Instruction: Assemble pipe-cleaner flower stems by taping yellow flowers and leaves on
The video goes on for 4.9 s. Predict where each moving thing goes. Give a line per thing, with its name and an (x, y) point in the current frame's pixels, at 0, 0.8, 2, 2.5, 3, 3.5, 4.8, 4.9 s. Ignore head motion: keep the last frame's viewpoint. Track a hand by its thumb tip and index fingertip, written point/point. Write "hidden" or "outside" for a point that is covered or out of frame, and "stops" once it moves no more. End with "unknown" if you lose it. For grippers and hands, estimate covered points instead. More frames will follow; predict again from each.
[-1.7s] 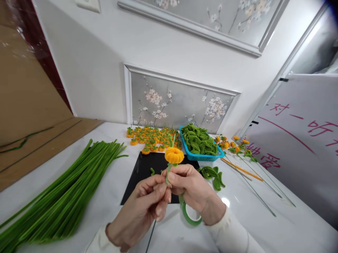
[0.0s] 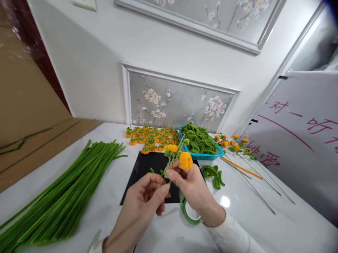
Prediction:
wire stem with yellow flowers: (168, 171) (164, 172) (165, 171) (165, 175) (163, 174) (159, 170) (157, 172) (156, 172)
left hand: (167, 179)/(167, 191) (164, 183)/(165, 195) (166, 174)/(163, 170) (165, 182)/(163, 172) (165, 178)/(164, 169) (163, 175)/(161, 174) (160, 177)/(159, 177) (159, 176)/(158, 177)
right hand: (167, 170)/(169, 177) (165, 173)/(161, 175) (164, 174)/(162, 178) (181, 159)/(179, 143) (173, 171)/(174, 156) (174, 170)/(178, 151) (173, 167)/(176, 163) (173, 168)/(175, 165)

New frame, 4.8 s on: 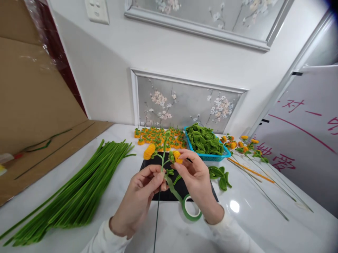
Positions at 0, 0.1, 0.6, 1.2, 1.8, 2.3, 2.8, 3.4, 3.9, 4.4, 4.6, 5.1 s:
left hand: (165, 173)/(164, 173) (164, 173)/(163, 173) (162, 171)/(162, 172) (160, 171)/(157, 167) (165, 180)/(167, 177) (166, 176)/(166, 173) (167, 178)/(165, 180) (166, 175)/(166, 177) (164, 173)/(162, 177) (162, 168)/(162, 172) (161, 169)/(163, 173) (161, 167)/(168, 171)
right hand: (177, 165)/(179, 161) (177, 166)/(179, 162) (179, 166)/(184, 151) (168, 171)/(165, 172) (172, 168)/(179, 160) (174, 167)/(185, 150) (171, 173)/(167, 173) (167, 179)/(168, 179) (163, 175)/(167, 180) (160, 175)/(165, 182) (160, 175)/(164, 181) (162, 175)/(166, 185)

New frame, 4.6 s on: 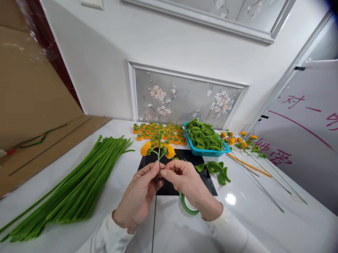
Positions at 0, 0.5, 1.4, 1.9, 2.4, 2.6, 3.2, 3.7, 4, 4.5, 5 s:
wire stem with yellow flowers: (159, 162) (161, 163) (168, 161) (161, 160) (157, 160) (154, 158) (155, 161) (160, 161) (161, 161) (163, 162) (164, 163)
green floral tape roll: (190, 202) (191, 203) (192, 201) (192, 203) (201, 198) (211, 203) (204, 207) stops
small green pipe-cleaner leaf: hidden hidden hidden hidden (178, 150) (178, 150) (175, 151) (167, 161) (165, 160) (165, 165) (165, 167)
left hand: (161, 164)/(162, 168) (161, 163)/(168, 166) (169, 168)/(164, 168) (164, 163)/(161, 170) (162, 163)/(158, 167) (161, 160)/(156, 166) (159, 163)/(158, 169) (163, 167)/(164, 164) (165, 168)/(165, 165) (167, 170)/(166, 164) (169, 172)/(170, 171)
right hand: (160, 170)/(164, 176) (162, 170)/(167, 181) (167, 165)/(166, 173) (169, 169)/(166, 162) (192, 191)/(185, 193) (194, 179)/(188, 179) (177, 152)/(176, 151) (180, 157)/(169, 161) (175, 158)/(167, 159) (175, 160)/(166, 166) (175, 161)/(166, 168)

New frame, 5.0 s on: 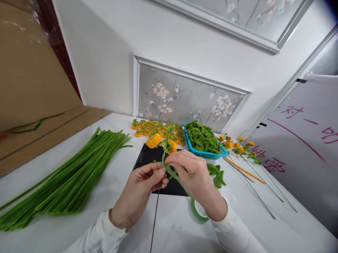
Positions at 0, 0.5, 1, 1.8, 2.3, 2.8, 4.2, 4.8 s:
green floral tape roll: (201, 209) (201, 209) (198, 207) (197, 209) (194, 209) (189, 210) (187, 207) (188, 204)
small green pipe-cleaner leaf: (165, 164) (165, 164) (166, 166) (162, 162) (158, 159) (159, 160) (169, 156) (170, 154)
left hand: (167, 170)/(168, 170) (166, 169)/(167, 172) (170, 172)/(169, 176) (172, 172)/(173, 175) (162, 167)/(158, 184) (162, 169)/(156, 187) (168, 171)/(166, 169) (165, 167)/(164, 174)
right hand: (174, 160)/(165, 166) (164, 172)/(165, 166) (167, 169)/(167, 169) (166, 166)/(167, 174) (162, 166)/(161, 170) (162, 169)/(164, 169) (166, 163)/(167, 165) (164, 164)/(162, 164)

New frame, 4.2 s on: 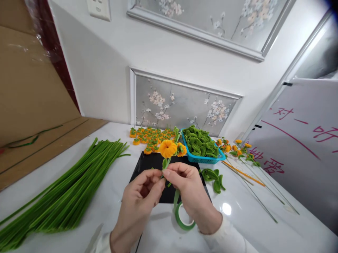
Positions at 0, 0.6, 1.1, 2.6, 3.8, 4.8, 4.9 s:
wire stem with yellow flowers: (165, 169) (162, 167) (170, 162) (165, 168) (165, 165) (148, 162) (148, 162)
green floral tape roll: (185, 216) (186, 213) (187, 212) (187, 213) (188, 211) (185, 203) (189, 207)
small green pipe-cleaner leaf: (165, 164) (166, 163) (174, 162) (171, 162) (170, 156) (148, 156) (149, 157)
left hand: (165, 179)/(164, 177) (162, 175)/(162, 183) (168, 178)/(166, 185) (160, 172)/(159, 196) (165, 173)/(165, 186) (150, 167)/(150, 165) (149, 168)/(150, 166)
right hand: (163, 172)/(165, 173) (161, 172)/(159, 173) (166, 167)/(169, 171) (163, 177)/(160, 175) (165, 172)/(162, 175) (180, 205)/(169, 190) (183, 205)/(172, 192)

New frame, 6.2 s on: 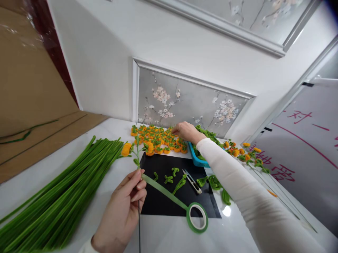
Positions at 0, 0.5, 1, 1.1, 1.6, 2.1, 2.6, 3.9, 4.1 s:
wire stem with yellow flowers: (139, 167) (139, 169) (147, 170) (149, 172) (160, 178) (163, 177) (167, 181) (172, 185) (174, 182)
small green pipe-cleaner leaf: (136, 162) (137, 163) (144, 163) (146, 164) (155, 171) (159, 171) (163, 173) (168, 174) (171, 171)
yellow pipe-cleaner flower: hidden (181, 145) (178, 147) (186, 143) (199, 159) (200, 159) (186, 156) (186, 154) (193, 154)
left hand: (142, 174)/(144, 171) (142, 174)/(144, 173) (148, 176)/(150, 176) (150, 178)/(151, 178) (163, 186)/(164, 188) (166, 186)/(163, 181) (169, 190)/(163, 189) (173, 190)/(171, 205) (174, 189)/(175, 199)
right hand: (175, 134)/(172, 134) (181, 144)/(181, 138) (191, 144)/(190, 147) (196, 147)/(194, 150) (184, 174)/(184, 176) (182, 171)/(182, 173) (174, 178)/(172, 179) (173, 180)/(172, 190) (176, 178)/(176, 187)

